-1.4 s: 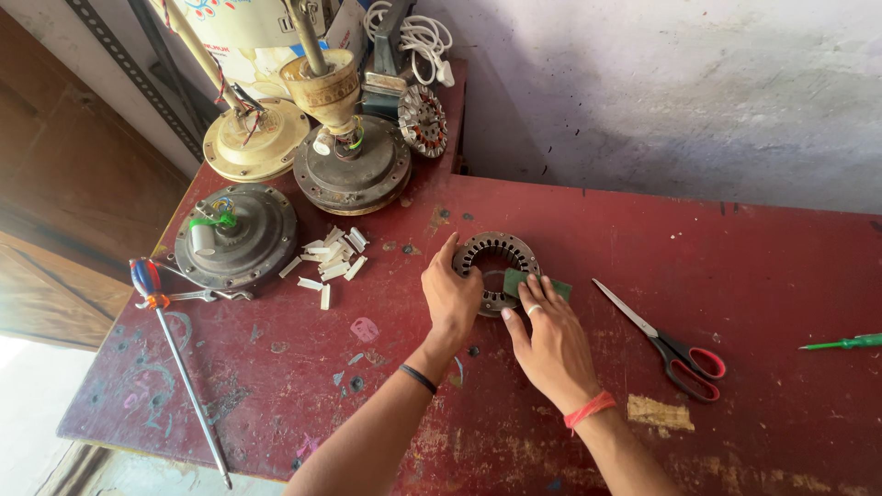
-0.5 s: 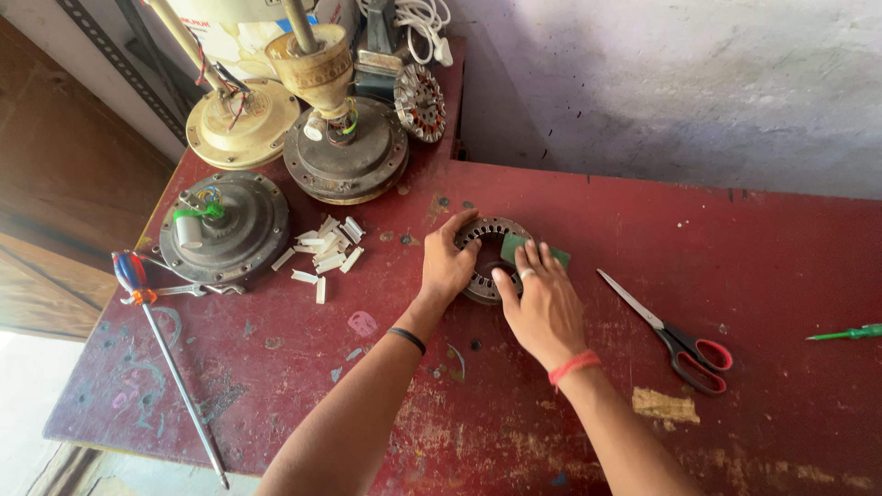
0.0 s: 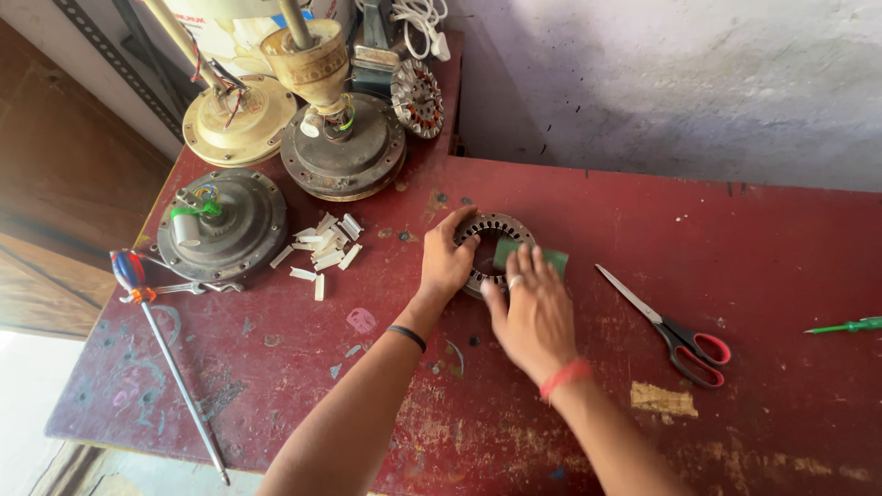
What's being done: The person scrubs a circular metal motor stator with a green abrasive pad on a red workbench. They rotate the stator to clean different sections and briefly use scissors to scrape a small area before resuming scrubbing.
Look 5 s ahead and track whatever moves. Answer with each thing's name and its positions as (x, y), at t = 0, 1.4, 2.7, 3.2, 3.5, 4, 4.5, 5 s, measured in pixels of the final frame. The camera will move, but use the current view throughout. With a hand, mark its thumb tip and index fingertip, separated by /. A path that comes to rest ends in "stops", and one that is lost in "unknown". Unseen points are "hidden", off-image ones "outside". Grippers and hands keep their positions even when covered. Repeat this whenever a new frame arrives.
left hand: (475, 237)/(473, 206) (474, 235)/(473, 208) (470, 246)/(461, 218) (473, 254)/(464, 226) (477, 238)/(473, 211) (475, 238)/(468, 214) stops
right hand: (493, 278)/(523, 254) (482, 278)/(536, 242) (518, 271)/(521, 244) (516, 256)/(524, 244) (516, 269)/(526, 264) (519, 260)/(541, 249) (519, 266)/(544, 251) (524, 262)/(537, 265)

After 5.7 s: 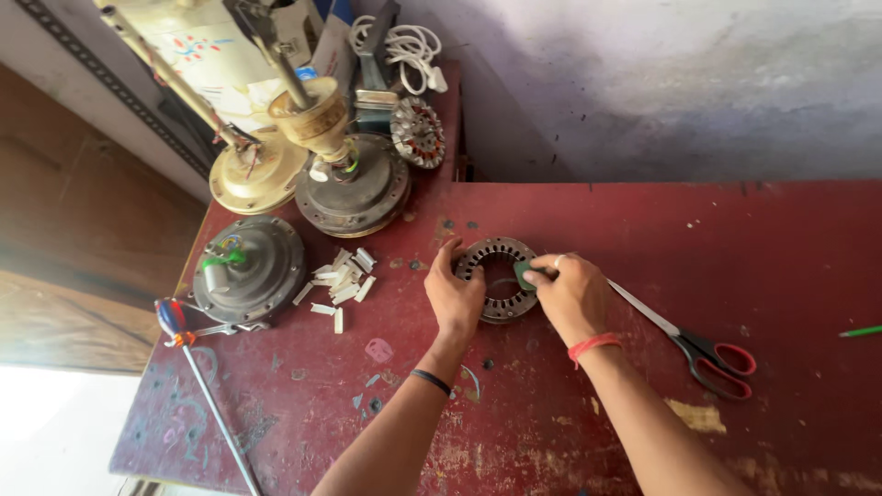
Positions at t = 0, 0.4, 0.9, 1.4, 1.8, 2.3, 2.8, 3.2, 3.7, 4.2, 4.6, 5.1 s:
green abrasive pad: (529, 274) (528, 275) (531, 275) (526, 290) (534, 284) (528, 287) (534, 285) (518, 306) (521, 294) (530, 283) (508, 311) (509, 301)
right hand: (527, 283)/(532, 274) (526, 293)/(528, 289) (529, 285)/(532, 284) (514, 291)/(518, 288) (519, 295)/(525, 290) (517, 300)/(522, 298) (505, 316)/(516, 310) (500, 320)/(514, 310) (497, 323)/(512, 309) (502, 313)/(515, 316) (503, 312)/(513, 314) (507, 299)/(515, 295)

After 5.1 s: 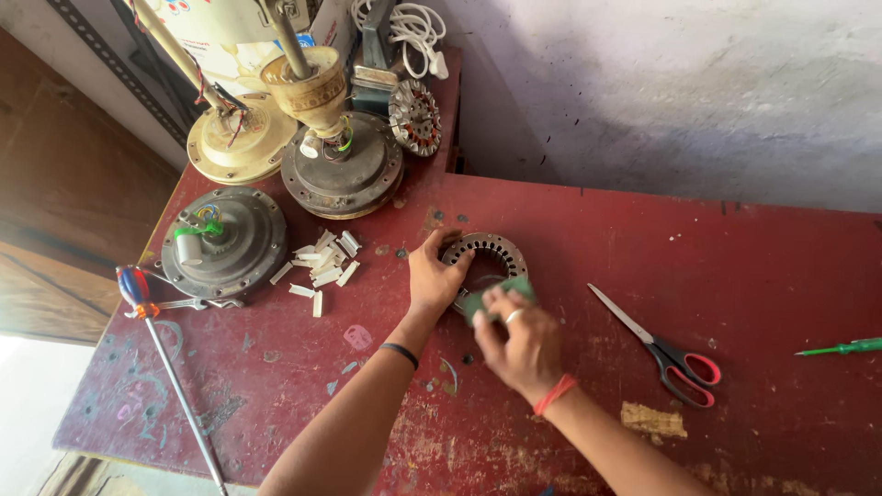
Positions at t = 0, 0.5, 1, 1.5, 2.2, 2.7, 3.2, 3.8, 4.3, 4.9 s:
green abrasive pad: (498, 298) (517, 284) (518, 271) (526, 274) (505, 296) (525, 276) (521, 280) (527, 277) (545, 287) (549, 277)
right hand: (496, 296)/(503, 292) (501, 294)/(508, 296) (500, 280)/(507, 287) (511, 283)/(518, 282) (499, 291)/(505, 294) (510, 285)/(514, 293) (503, 294)/(506, 298) (511, 288)/(515, 295) (519, 316)/(515, 290) (543, 292)/(548, 282)

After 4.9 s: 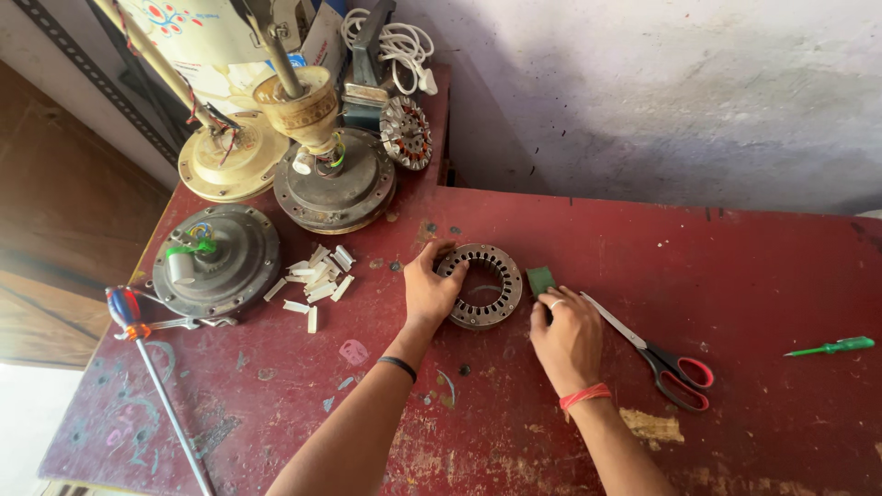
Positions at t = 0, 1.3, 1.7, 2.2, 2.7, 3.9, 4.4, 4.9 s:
green abrasive pad: (543, 288) (504, 287) (504, 276) (507, 299) (505, 285) (510, 282) (511, 305) (511, 295)
right hand: (537, 303)/(541, 293) (479, 310)/(506, 275) (480, 309)/(512, 277) (474, 316)/(510, 276) (471, 320)/(505, 284) (475, 318)/(511, 288) stops

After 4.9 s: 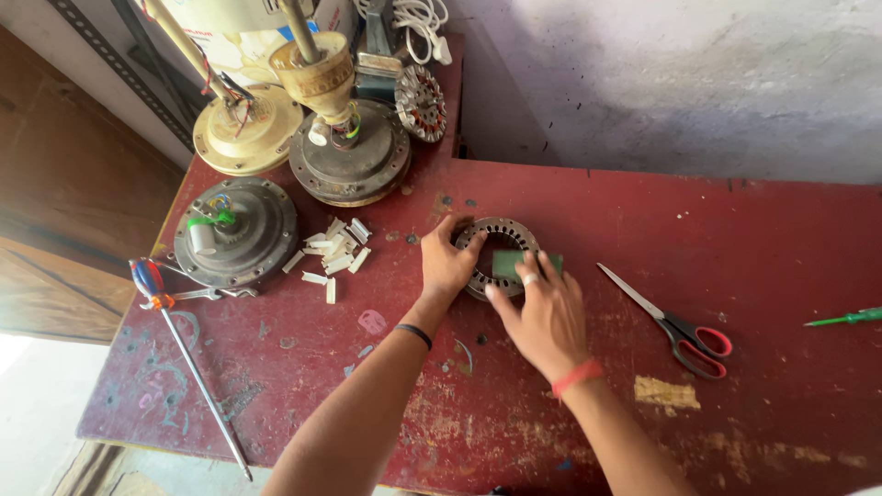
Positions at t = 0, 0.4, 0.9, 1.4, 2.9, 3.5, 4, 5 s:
green abrasive pad: (526, 266) (524, 263) (527, 253) (526, 277) (513, 222) (522, 239) (512, 228) (527, 251)
left hand: (481, 233)/(471, 217) (480, 232)/(468, 216) (480, 233)/(470, 217) (482, 231)/(470, 216) (466, 217)/(468, 228) (464, 214)/(466, 225) (464, 217)/(465, 229) (460, 220)/(465, 229)
right hand: (490, 284)/(521, 259) (490, 288)/(525, 260) (485, 289)/(528, 254) (485, 287)/(524, 250) (486, 265)/(514, 221) (486, 276)/(513, 228) (486, 274)/(517, 227) (488, 280)/(527, 236)

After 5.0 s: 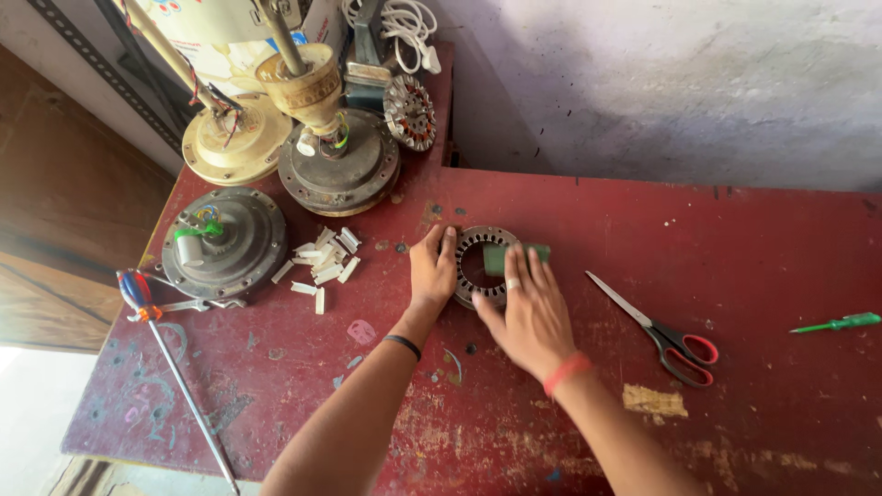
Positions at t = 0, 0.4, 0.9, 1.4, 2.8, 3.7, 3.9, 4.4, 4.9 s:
green abrasive pad: (517, 259) (516, 257) (521, 278) (521, 274) (512, 250) (500, 238) (513, 258) (500, 239) (516, 257)
right hand: (478, 289)/(517, 244) (475, 292)/(519, 246) (478, 301)/(522, 256) (478, 311)/(518, 266) (474, 294)/(513, 253) (487, 283)/(500, 240) (488, 289)/(502, 245) (491, 279)/(501, 236) (484, 300)/(514, 254)

